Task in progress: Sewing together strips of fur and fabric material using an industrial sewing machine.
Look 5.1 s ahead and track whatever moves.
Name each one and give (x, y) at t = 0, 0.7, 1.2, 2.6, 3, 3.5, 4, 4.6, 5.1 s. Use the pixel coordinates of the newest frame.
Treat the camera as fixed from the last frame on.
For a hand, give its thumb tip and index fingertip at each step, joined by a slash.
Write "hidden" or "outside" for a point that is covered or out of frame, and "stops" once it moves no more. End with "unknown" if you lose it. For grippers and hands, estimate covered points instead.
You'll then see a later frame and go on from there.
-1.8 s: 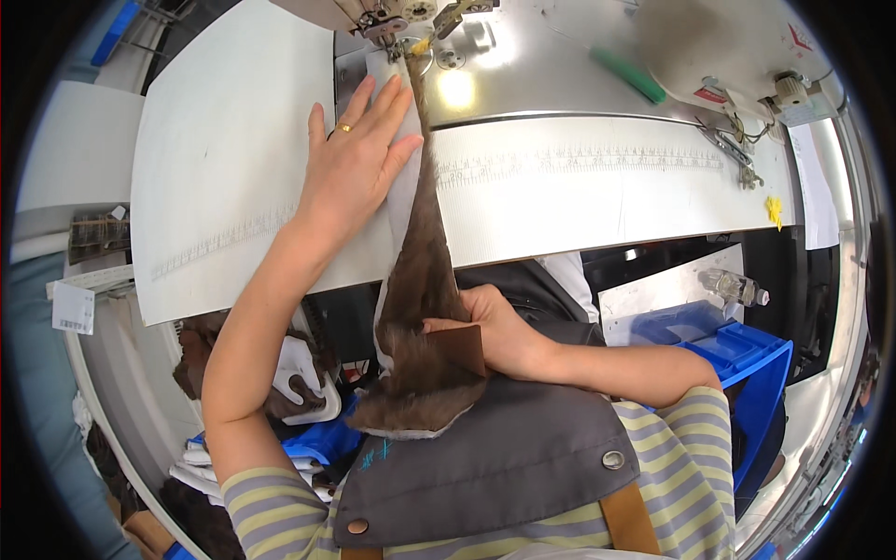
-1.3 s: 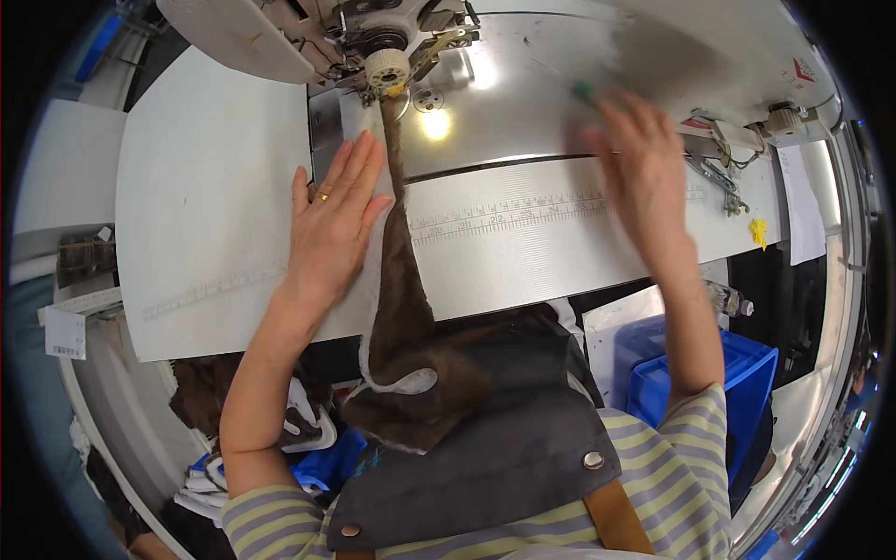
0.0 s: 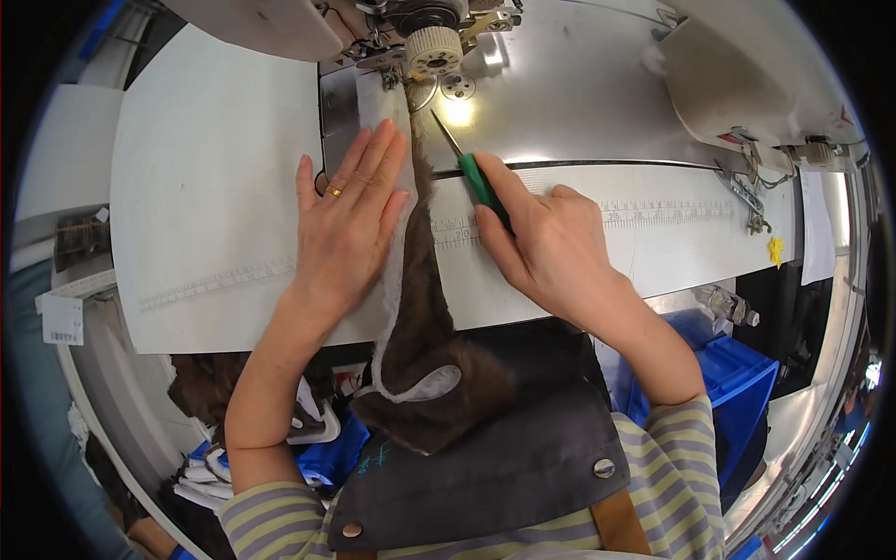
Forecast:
brown fur strip with white backing and brown fabric band: hidden hidden (416, 273) (410, 261) (414, 253) (412, 240) (402, 244) (405, 238) (404, 226)
green-handled metal blade tool: (469, 171) (441, 151) (439, 197) (429, 187) (436, 198) (441, 163) (435, 245) (432, 172) (447, 207)
right hand: (481, 214)/(477, 158) (457, 190)/(456, 138) (474, 244)/(452, 185) (452, 237)/(441, 176) (473, 246)/(450, 181) (463, 207)/(457, 147) (486, 293)/(450, 235) (449, 218)/(452, 159) (485, 252)/(456, 184)

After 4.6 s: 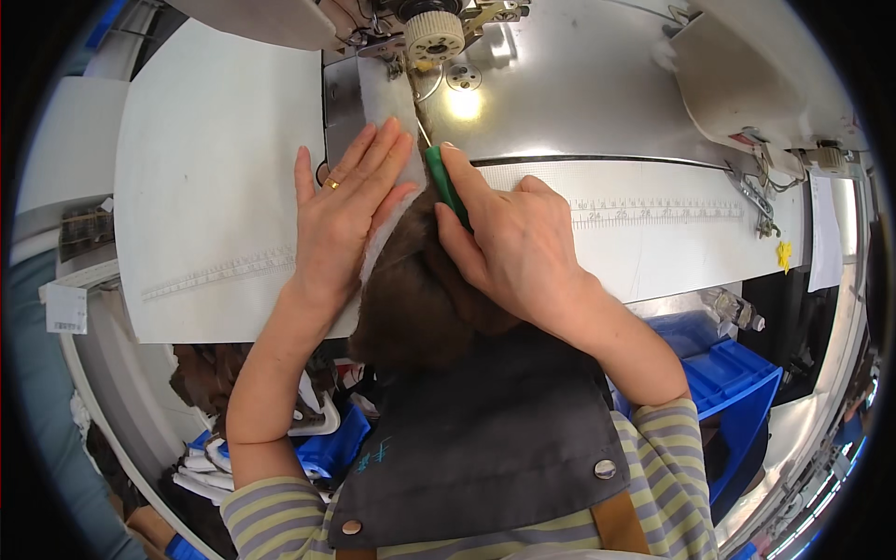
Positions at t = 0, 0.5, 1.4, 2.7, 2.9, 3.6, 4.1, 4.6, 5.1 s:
brown fur strip with white backing and brown fabric band: (406, 231) (405, 219) (396, 215) (415, 220) (414, 214) (402, 207) (413, 217) stops
green-handled metal blade tool: (435, 165) (448, 199) (473, 230) (452, 233) (449, 215) (453, 328) (389, 365) (470, 190) (498, 229)
left hand: (400, 187)/(409, 138) (398, 189)/(406, 143) (381, 160)/(398, 110) (408, 212)/(414, 166) (406, 196)/(415, 150) (377, 168)/(392, 116) (399, 209)/(408, 152) (404, 216)/(410, 158) (403, 218)/(415, 165)
right hand: (450, 212)/(455, 152) (487, 248)/(459, 177) (507, 266)/(484, 215) (490, 275)/(460, 210) (487, 258)/(457, 190) (490, 335)/(477, 309) (440, 355)/(443, 351) (487, 236)/(488, 181) (518, 262)/(508, 204)

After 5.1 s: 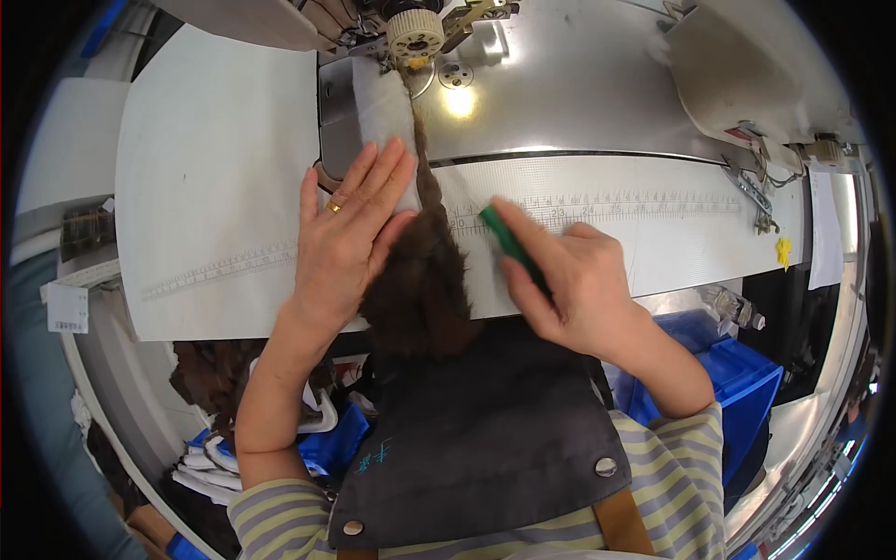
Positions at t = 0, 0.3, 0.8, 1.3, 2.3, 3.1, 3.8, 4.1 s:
brown fur strip with white backing and brown fabric band: (413, 207) (415, 213) (415, 211) (403, 181) (406, 179) (407, 158) (394, 159) (400, 149)
green-handled metal blade tool: (494, 224) (432, 174) (432, 193) (419, 129) (448, 183) (424, 150) (398, 288) (361, 301)
left hand: (400, 214)/(412, 160) (403, 212)/(415, 158) (407, 210)/(415, 156) (397, 150)/(408, 97) (402, 213)/(410, 160) (405, 168)/(405, 117) (375, 162)/(392, 118) (410, 193)/(414, 136)
right hand: (514, 258)/(504, 199) (465, 213)/(454, 156) (469, 239)/(445, 177) (451, 176)/(434, 123) (467, 229)/(461, 171) (466, 209)/(437, 142) (438, 266)/(442, 252) (406, 291)/(404, 277)

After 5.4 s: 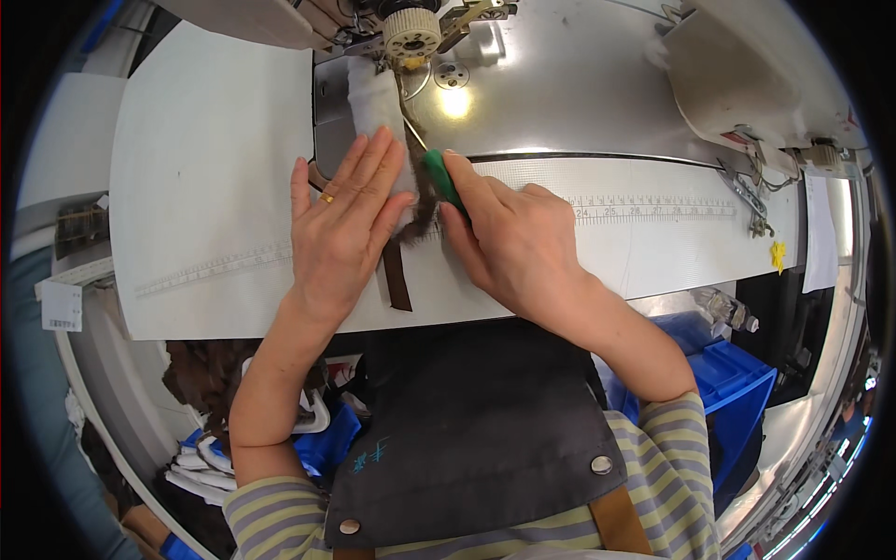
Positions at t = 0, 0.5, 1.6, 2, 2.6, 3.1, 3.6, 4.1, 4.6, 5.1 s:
brown fur strip with white backing and brown fabric band: (389, 147) (385, 135) (384, 109) (378, 101) (365, 75) (378, 90) outside (238, 65) outside (137, 145)
green-handled metal blade tool: (434, 165) (426, 197) (436, 161) (425, 159) (444, 108) (577, 72) (571, 89) stops
small metal scissors: (739, 190) (739, 190) (739, 190) (739, 190) (739, 190) (739, 190) (739, 190) (739, 190) (759, 203) (713, 223)
left hand: (402, 198)/(398, 148) (391, 184)/(399, 139) (380, 167)/(394, 137) (373, 162)/(393, 127) (379, 130)/(382, 107) (291, 100)/(316, 95) outside (225, 54)/(227, 53) outside (122, 136)/(125, 122)
right hand: (453, 213)/(450, 156) (465, 238)/(442, 186) (469, 213)/(454, 154) (478, 203)/(448, 149) (510, 156)/(495, 109) (611, 121)/(606, 83) (620, 97)/(617, 69) (612, 105)/(627, 68) (749, 195)/(764, 178) (700, 226)/(696, 211)

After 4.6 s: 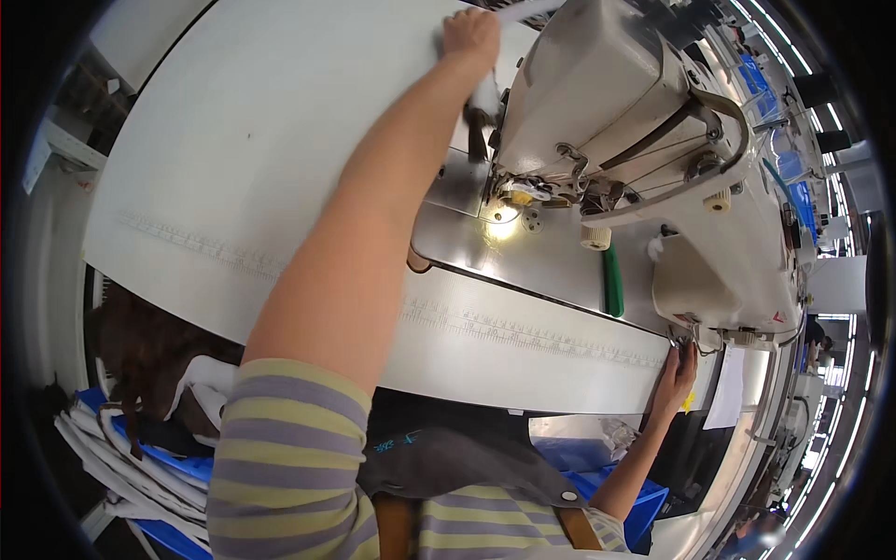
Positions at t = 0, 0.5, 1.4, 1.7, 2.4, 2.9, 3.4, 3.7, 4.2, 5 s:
brown fur strip with white backing and brown fabric band: (486, 49) (201, 99) (84, 494) (153, 527) (150, 542) (150, 542) hidden hidden hidden hidden
brown fur strip with white backing and brown fabric band: (210, 428) (210, 428) (210, 428) (210, 428) (111, 396) (345, 366) (582, 447) (709, 494) (686, 454) (569, 450)
small metal scissors: (679, 350) (648, 370) hidden hidden hidden hidden hidden hidden hidden (615, 332)
left hand: (480, 39)/(478, 29) (182, 70)/(189, 55) unknown
right hand: (673, 344)/(688, 332) (637, 370)/(637, 360) (523, 245)/(523, 211) (493, 161)/(497, 160) (525, 230)/(527, 228) (574, 359)/(517, 324) (660, 363)/(674, 308) (702, 457)/(737, 409) (729, 434)/(715, 407) (556, 405)/(563, 365)

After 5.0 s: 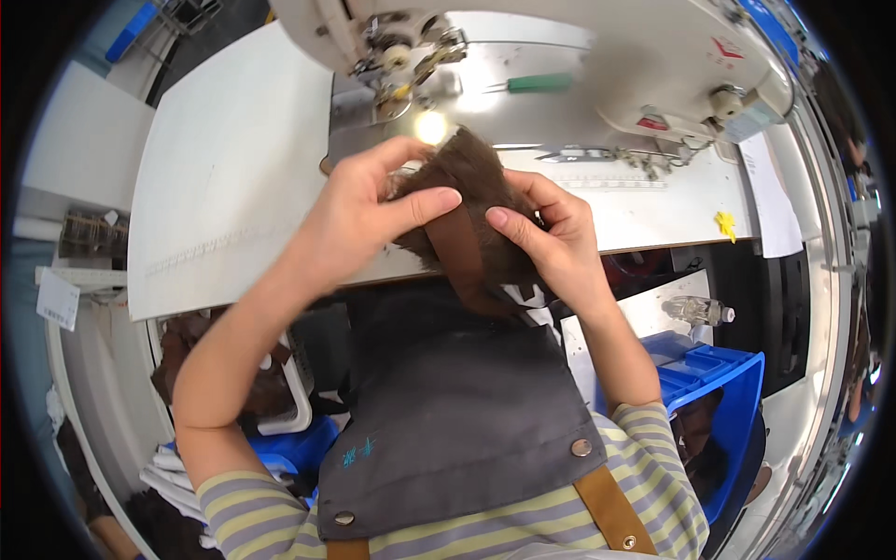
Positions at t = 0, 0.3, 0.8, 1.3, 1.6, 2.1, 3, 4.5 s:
brown fur strip with white backing and brown fabric band: (469, 217) (431, 194) (444, 225) (411, 231) (408, 233) (406, 243) (291, 229) (355, 198)
left hand: (444, 178)/(442, 174) (406, 184)/(424, 186) (408, 188)/(411, 206) (393, 224)/(423, 206) (389, 227)/(414, 206) (394, 250)/(393, 228) (281, 166)/(291, 123) (364, 107)/(363, 114)
right hand: (491, 214)/(485, 176) (423, 260)/(406, 199) (416, 275)/(393, 246) (427, 235)/(445, 221) (433, 239)/(448, 228) (431, 249)/(447, 242) (323, 232)/(302, 203) (400, 144)/(389, 128)

